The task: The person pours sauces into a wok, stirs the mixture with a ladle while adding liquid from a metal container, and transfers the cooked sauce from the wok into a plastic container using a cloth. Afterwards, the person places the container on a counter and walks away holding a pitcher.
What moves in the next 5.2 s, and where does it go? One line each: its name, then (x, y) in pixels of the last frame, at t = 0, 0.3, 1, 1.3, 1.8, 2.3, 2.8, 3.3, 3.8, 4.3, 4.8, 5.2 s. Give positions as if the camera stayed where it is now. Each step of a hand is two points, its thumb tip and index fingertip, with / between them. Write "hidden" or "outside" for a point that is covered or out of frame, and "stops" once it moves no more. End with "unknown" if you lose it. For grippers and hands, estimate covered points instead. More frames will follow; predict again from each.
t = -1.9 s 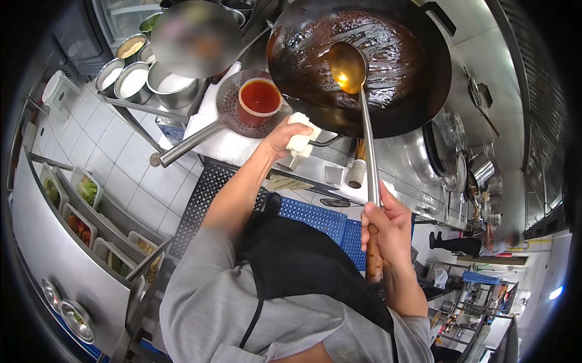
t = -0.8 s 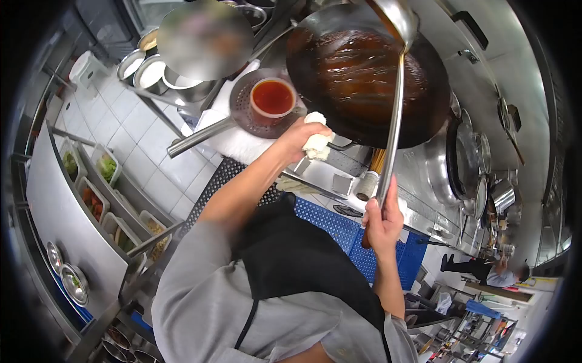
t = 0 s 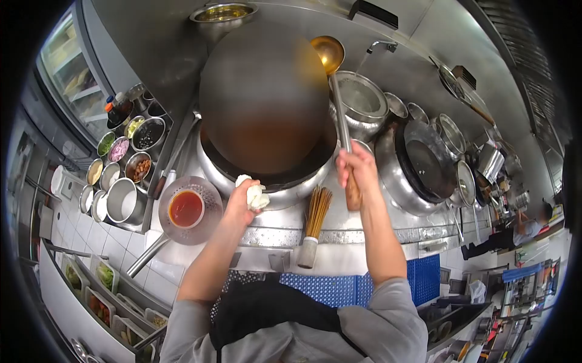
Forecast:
metal ladle with wooden handle: (341, 118) (325, 87) (345, 92) (372, 108) (362, 123) (291, 176) stops
white folded cloth: (254, 194) (247, 211) (250, 261) (246, 262) (257, 254) (271, 256) stops
plastic container of red sauce: (185, 210) (185, 210) (185, 210) (185, 210) (185, 210) (185, 210) (187, 210) (183, 212) (249, 269) (379, 360) outside outside
left hand: (255, 178)/(255, 183) (248, 185)/(255, 188) (260, 262)/(251, 241) (259, 269)/(250, 243) (243, 259)/(236, 240) (145, 201)/(153, 197) (168, 182)/(179, 195) (160, 181)/(172, 196) (217, 208)/(241, 232) (410, 344)/(392, 349) outside outside
right hand: (341, 151)/(338, 141) (329, 103)/(328, 103) (347, 109)/(349, 108) (370, 113)/(369, 116) (384, 131)/(359, 122) (295, 212)/(303, 193) (199, 236)/(209, 211) (182, 233)/(195, 205) (233, 304)/(275, 276) outside outside outside

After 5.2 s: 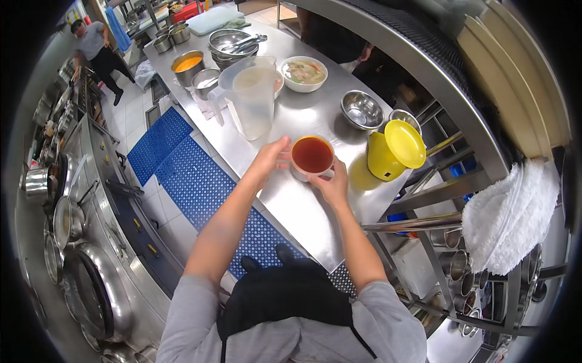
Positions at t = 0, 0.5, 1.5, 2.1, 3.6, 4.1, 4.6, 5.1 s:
plastic container of red sauce: (312, 158) (306, 115) (304, 114) (304, 114) hidden hidden hidden hidden
translucent plastic pitcher: (250, 98) (250, 98) (244, 92) outside outside outside outside outside
left hand: (285, 136)/(291, 145) (237, 229)/(243, 227) (245, 321)/(242, 312) outside outside outside outside outside
right hand: (307, 177)/(328, 153) (302, 127)/(318, 113) (203, 108)/(210, 111) outside outside outside outside outside

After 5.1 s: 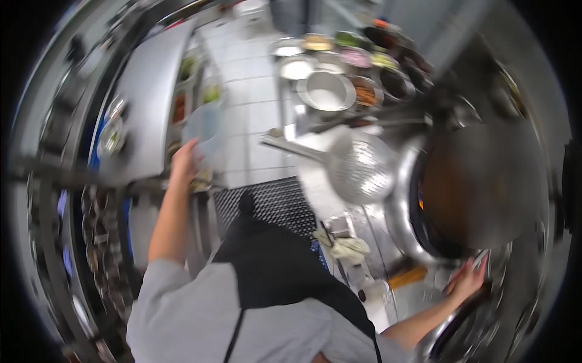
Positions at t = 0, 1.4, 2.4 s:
translucent plastic pitcher: (206, 134) (211, 24) outside
left hand: (193, 140)/(197, 142) (202, 32)/(201, 34) outside
right hand: (470, 259)/(484, 253) outside (277, 21)/(281, 21)

